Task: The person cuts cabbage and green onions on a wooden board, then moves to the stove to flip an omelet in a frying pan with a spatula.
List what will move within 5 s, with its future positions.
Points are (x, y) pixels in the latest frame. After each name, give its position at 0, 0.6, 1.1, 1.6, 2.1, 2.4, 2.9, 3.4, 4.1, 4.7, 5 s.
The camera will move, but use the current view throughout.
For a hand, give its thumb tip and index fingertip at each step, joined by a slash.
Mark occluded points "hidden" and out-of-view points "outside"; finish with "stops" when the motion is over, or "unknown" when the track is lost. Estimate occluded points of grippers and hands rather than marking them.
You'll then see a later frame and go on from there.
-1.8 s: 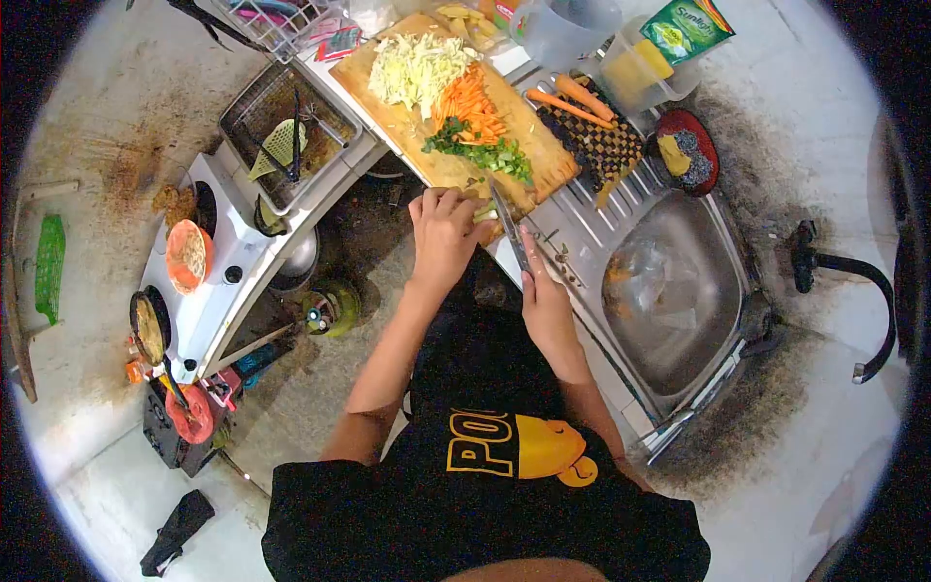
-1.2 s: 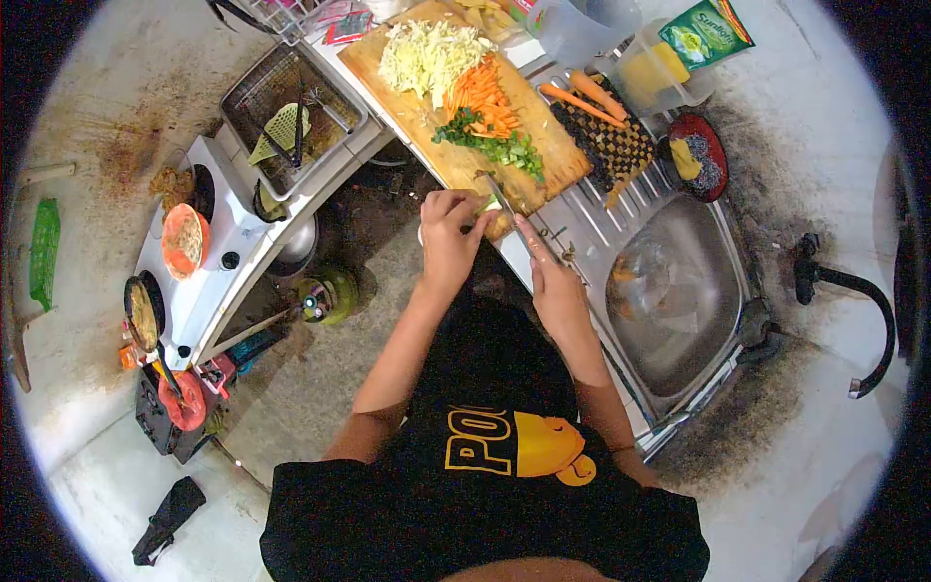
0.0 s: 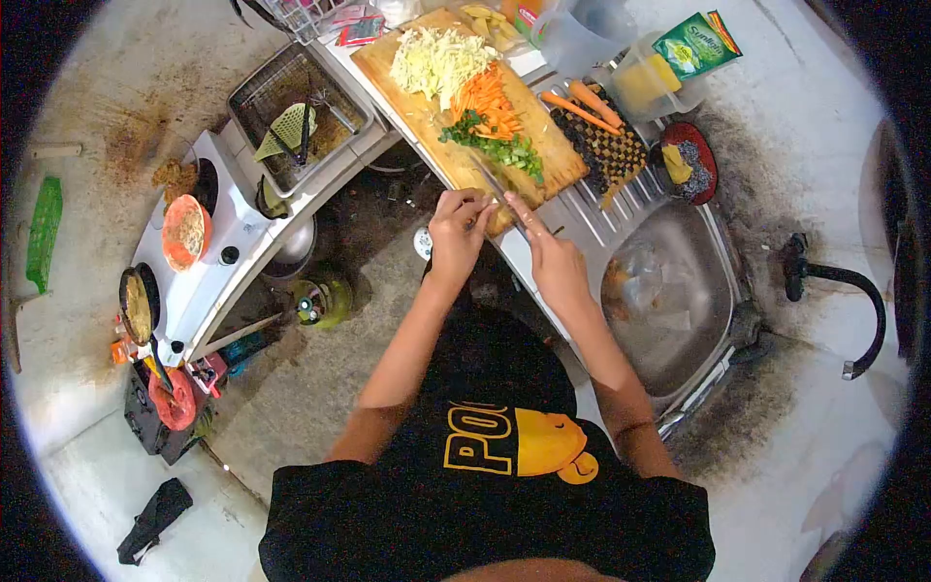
kitchen knife: (502, 194) (487, 180) (475, 178) (507, 165) (503, 201) (498, 197) (484, 187) (479, 188) (472, 177) (479, 183) (478, 182)
right hand: (532, 241)/(516, 195) (513, 216)/(498, 177) (503, 218)/(483, 180) (532, 205)/(526, 161) (524, 244)/(511, 202) (518, 236)/(501, 193) (509, 232)/(491, 186) (507, 230)/(491, 182) (495, 216)/(481, 166) (503, 233)/(487, 185) (501, 216)/(484, 171)

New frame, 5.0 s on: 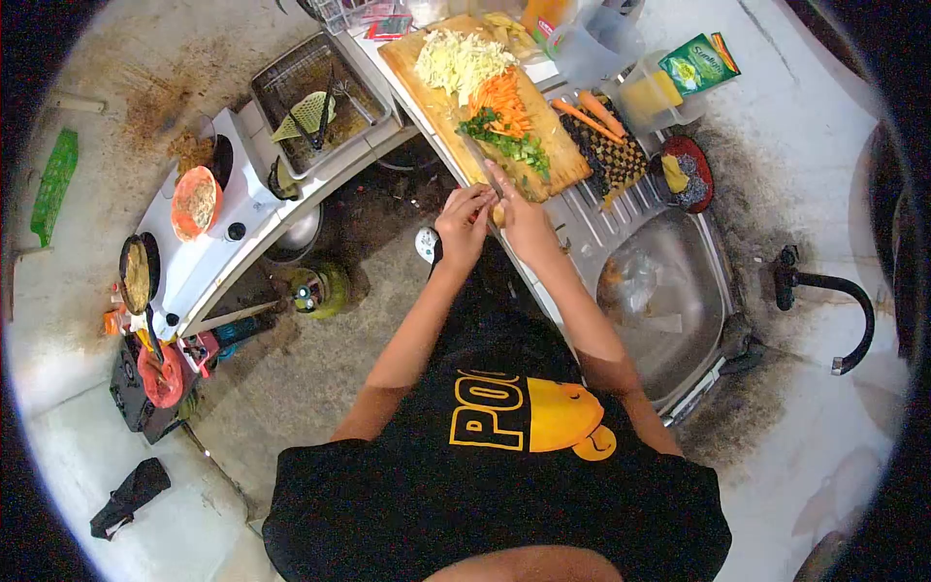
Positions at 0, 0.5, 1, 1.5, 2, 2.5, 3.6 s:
kitchen knife: (489, 173) (489, 178) (491, 177) (508, 158) (531, 158) (569, 183) (573, 207)
left hand: (491, 202)/(489, 194) (487, 200)/(484, 193) (486, 196)/(483, 188) (500, 213)/(489, 191) (509, 203)/(493, 169) (519, 159)/(510, 128) (370, 254)/(376, 244)
right hand: (507, 207)/(495, 163) (512, 220)/(499, 176) (510, 221)/(497, 175) (522, 183)/(514, 143) (549, 195)/(545, 157) (569, 211)/(582, 178) (541, 216)/(569, 188)

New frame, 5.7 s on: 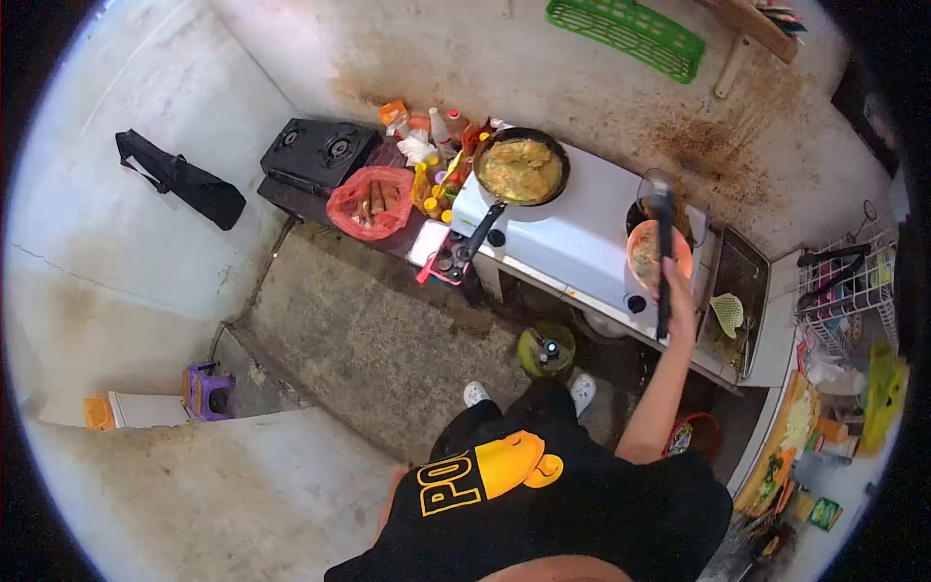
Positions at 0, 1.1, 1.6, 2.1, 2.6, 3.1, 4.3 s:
black tongs: (665, 259) (586, 207) (581, 220) (575, 237) (586, 232) (551, 226) (531, 223)
golden vegetable fritter: (521, 182) (521, 182) (510, 166) (509, 160) stops
left hand: (428, 458)/(419, 458) (410, 264)/(414, 264) (473, 236)/(480, 245) (473, 244)/(480, 249) stops
right hand: (670, 259)/(662, 268) (575, 192)/(589, 188) (564, 198)/(568, 190) (552, 208)/(556, 205) (556, 207)/(568, 209) (519, 196)/(531, 217) (499, 194)/(506, 190)

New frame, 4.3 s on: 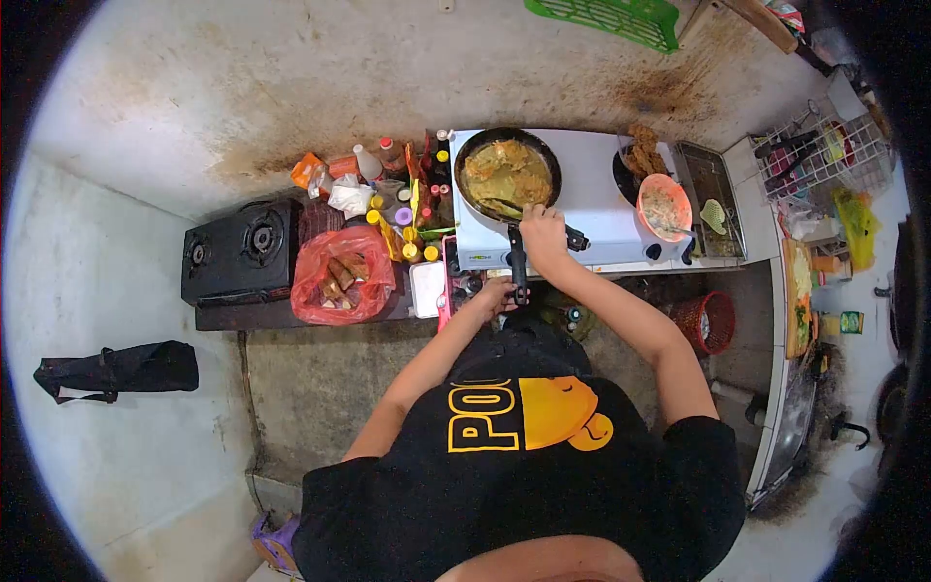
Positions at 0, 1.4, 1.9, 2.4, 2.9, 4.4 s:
black tongs: (532, 224) (562, 172) (549, 176) (543, 164) (562, 180) (571, 194)
right hand: (533, 225)/(536, 217) (554, 175)/(572, 188) (543, 176)/(557, 187) (544, 170)/(558, 174) (568, 181)/(568, 174) (565, 201)/(580, 189)

